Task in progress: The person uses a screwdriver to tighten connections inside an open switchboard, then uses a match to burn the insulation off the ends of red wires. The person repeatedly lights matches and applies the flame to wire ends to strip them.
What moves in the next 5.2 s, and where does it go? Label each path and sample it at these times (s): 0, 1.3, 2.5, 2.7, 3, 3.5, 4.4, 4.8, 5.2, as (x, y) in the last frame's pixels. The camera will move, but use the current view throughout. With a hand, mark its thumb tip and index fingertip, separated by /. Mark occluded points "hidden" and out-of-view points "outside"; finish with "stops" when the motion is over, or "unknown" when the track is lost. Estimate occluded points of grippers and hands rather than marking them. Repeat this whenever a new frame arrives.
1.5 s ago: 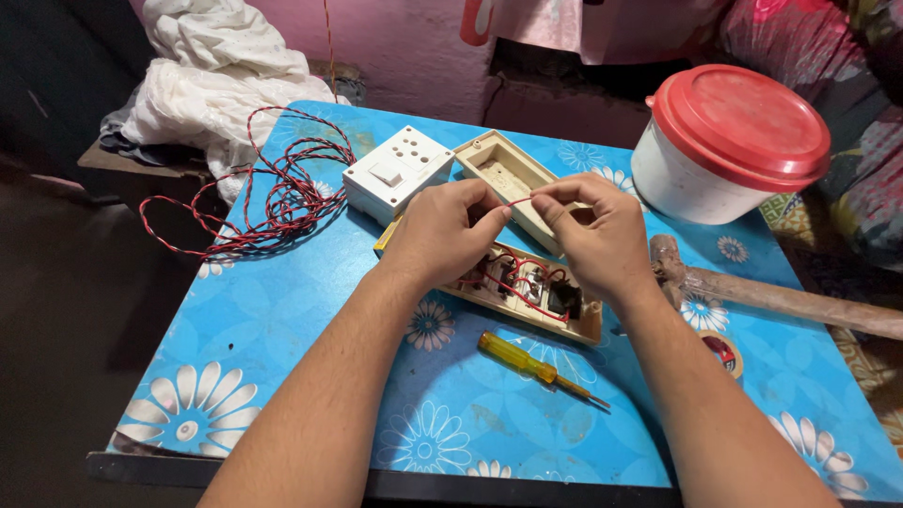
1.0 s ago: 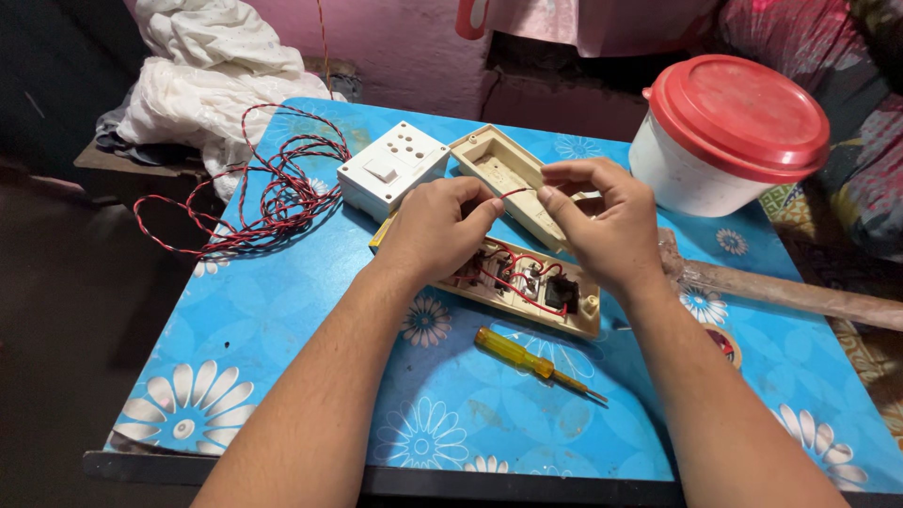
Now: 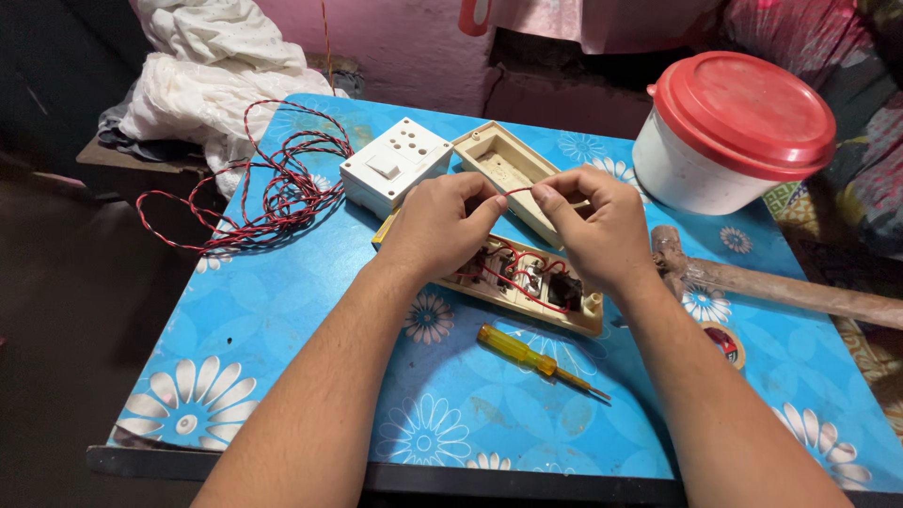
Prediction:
left hand: (501, 201)/(493, 206) (504, 205)/(495, 211) (511, 202)/(511, 196) (510, 206)/(508, 197) (504, 207)/(504, 196) (509, 196)/(505, 190) (508, 211)/(501, 199) (510, 198)/(506, 192) (508, 207)/(501, 197)
right hand: (540, 194)/(539, 195) (552, 181)/(553, 193) (529, 200)/(536, 196) (534, 206)/(534, 205) (535, 209)/(532, 213) (539, 211)/(542, 182) (535, 207)/(533, 208) (536, 209)/(535, 189) (530, 211)/(535, 206)

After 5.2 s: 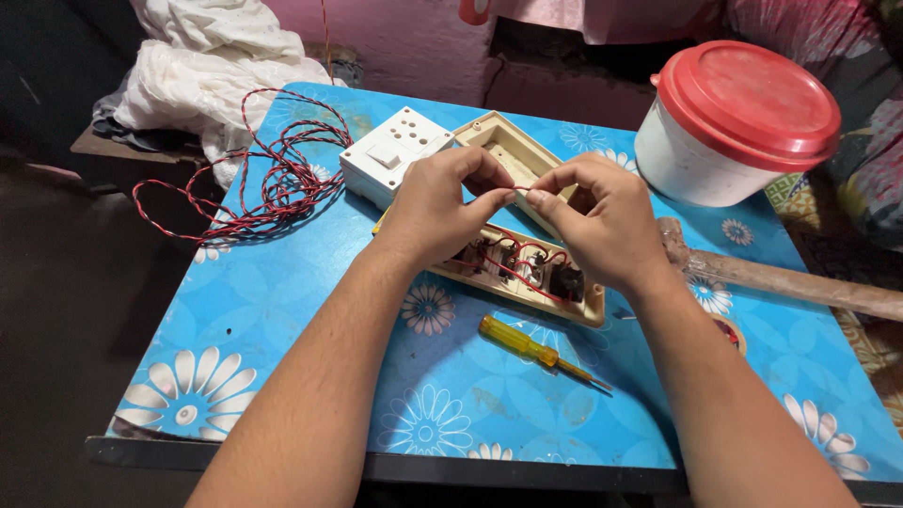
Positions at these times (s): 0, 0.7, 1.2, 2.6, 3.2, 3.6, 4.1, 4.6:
left hand: (510, 196)/(503, 186) (513, 191)/(509, 183) (509, 196)/(500, 185) (518, 198)/(502, 190) (514, 204)/(498, 196) (518, 199)/(500, 193) (481, 131)/(486, 123) (416, 108)/(411, 121)
right hand: (532, 200)/(537, 195) (539, 203)/(544, 176) (530, 203)/(532, 202) (540, 193)/(545, 187) (545, 194)/(538, 207) (551, 183)/(542, 182) (554, 182)/(549, 192) (539, 212)/(548, 198)

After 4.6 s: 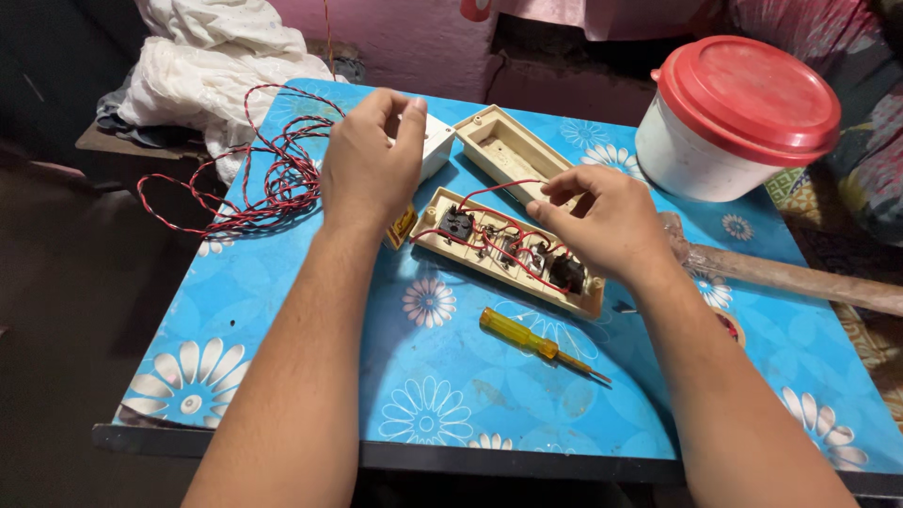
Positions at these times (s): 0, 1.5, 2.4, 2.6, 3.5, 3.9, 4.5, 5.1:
open cream switchboard with wiring: (509, 251) (527, 247) (540, 250) stops
yellow matchbox: (402, 226) (451, 153) (528, 152) (534, 154) (550, 180) (561, 188) (557, 209) (550, 198)
left hand: (419, 104)/(414, 117) (431, 124)/(437, 125) (518, 160)/(516, 117) (520, 163)/(517, 118) (560, 205)/(559, 135) (554, 199)/(556, 143) (545, 205)/(551, 171) (542, 196)/(541, 154)
right hand: (541, 208)/(550, 194) (523, 263)/(549, 135) (541, 179)/(547, 135) (542, 179)/(546, 142) (566, 164)/(567, 163) (582, 155)/(581, 163) (599, 157)/(593, 171) (574, 167)/(576, 161)

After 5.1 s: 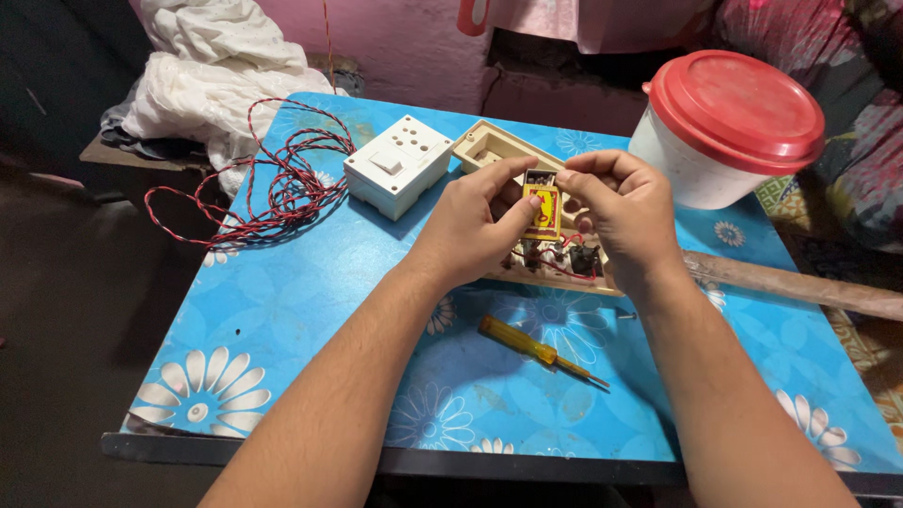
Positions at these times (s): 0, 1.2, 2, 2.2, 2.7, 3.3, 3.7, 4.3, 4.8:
yellow matchbox: (542, 207) (541, 210) (496, 175) (513, 173) (512, 177) (494, 164) (492, 173) (463, 163) (454, 169)
wooden matchstick: hidden (559, 180) (569, 159) (543, 165) (534, 166) (574, 136) (590, 139) (608, 142) (600, 148)
left hand: (535, 204)/(533, 163) (533, 210)/(538, 146) (489, 157)/(497, 171) (509, 149)/(509, 190) (505, 158)/(510, 194) (487, 146)/(486, 172) (485, 156)/(489, 183) (454, 148)/(446, 137) (457, 241)/(479, 220)
right hand: (565, 175)/(567, 170) (574, 161)/(575, 175) (600, 143)/(599, 142) (568, 159)/(576, 148) (551, 164)/(560, 154) (583, 113)/(587, 106) (531, 159)/(533, 160) (633, 135)/(633, 131) (624, 139)/(619, 132)

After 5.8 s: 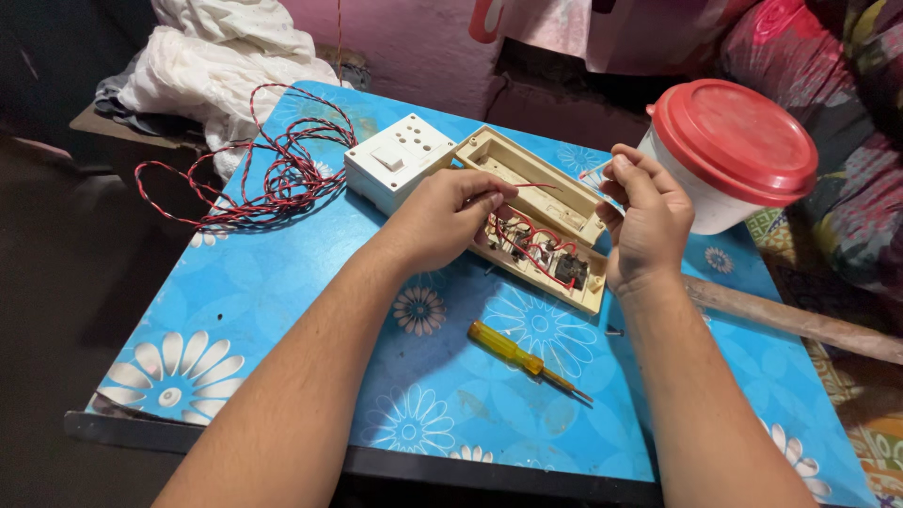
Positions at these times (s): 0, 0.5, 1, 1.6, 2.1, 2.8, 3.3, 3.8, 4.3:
wooden matchstick: (594, 171) (604, 181) (594, 184) (594, 186) (595, 190) (586, 185) (559, 215) (550, 222) (549, 223)
short red wire: (502, 200) (516, 201) (518, 197) (518, 198) (520, 199) (521, 200) (530, 215) (529, 221) (529, 228)
left hand: (500, 200)/(514, 195) (508, 212)/(507, 216) (510, 210)/(505, 215) (512, 209)/(503, 218) (512, 212)/(501, 219) (512, 213)/(502, 221) (517, 224)/(500, 230) (516, 227)/(505, 228) (516, 235)/(506, 235)
right hand: (623, 160)/(617, 151) (636, 167)/(626, 162) (624, 165)/(608, 164) (626, 169)/(607, 163) (624, 171)/(605, 166) (614, 176)/(604, 176) (585, 197)/(574, 201) (573, 203)/(564, 207) (574, 205)/(562, 210)

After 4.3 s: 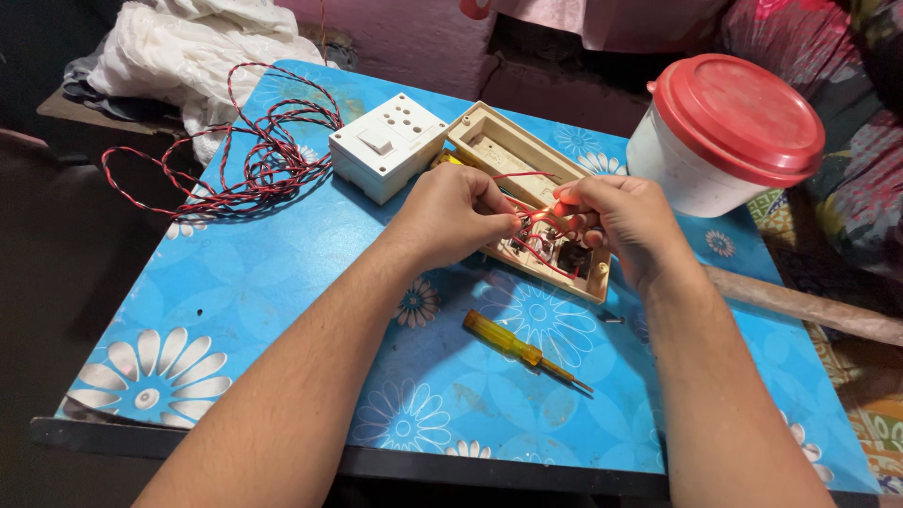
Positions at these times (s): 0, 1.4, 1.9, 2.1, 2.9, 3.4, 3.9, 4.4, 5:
wooden matchstick: (546, 210) (545, 211) (539, 203) (539, 200) (539, 200) (542, 198) (544, 200) (543, 204) (613, 154)
right hand: (572, 191)/(560, 196) (568, 191)/(557, 199) (567, 189)/(556, 191) (563, 188)/(556, 187) (562, 187)/(554, 188) (565, 187)/(557, 189) (568, 189)/(558, 189) (563, 198)/(554, 196) (636, 138)/(631, 138)

